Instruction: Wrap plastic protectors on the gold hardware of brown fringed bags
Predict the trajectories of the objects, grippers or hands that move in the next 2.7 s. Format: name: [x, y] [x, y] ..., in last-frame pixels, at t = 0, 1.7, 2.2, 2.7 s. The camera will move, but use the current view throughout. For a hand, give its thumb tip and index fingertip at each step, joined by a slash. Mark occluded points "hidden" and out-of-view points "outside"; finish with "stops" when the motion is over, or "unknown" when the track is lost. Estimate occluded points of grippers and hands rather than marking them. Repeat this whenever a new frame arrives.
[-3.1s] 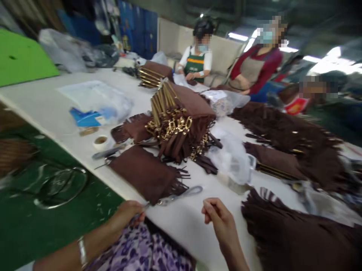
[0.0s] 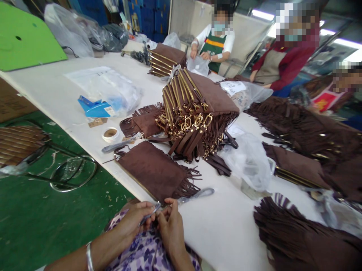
clear plastic protector sleeve: [151, 213] hidden hidden [158, 204]

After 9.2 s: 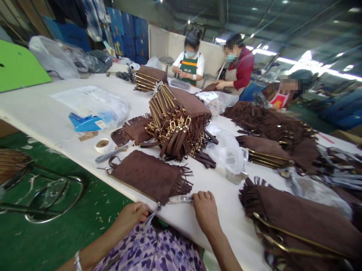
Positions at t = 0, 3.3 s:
right hand: [198, 201]/[193, 198] [191, 95]/[191, 100]

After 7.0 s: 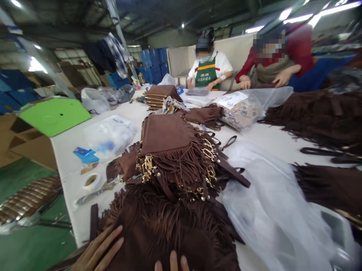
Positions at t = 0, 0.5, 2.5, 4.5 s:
stack of brown fringed bags with gold clasps: [149, 248] [157, 248] hidden outside

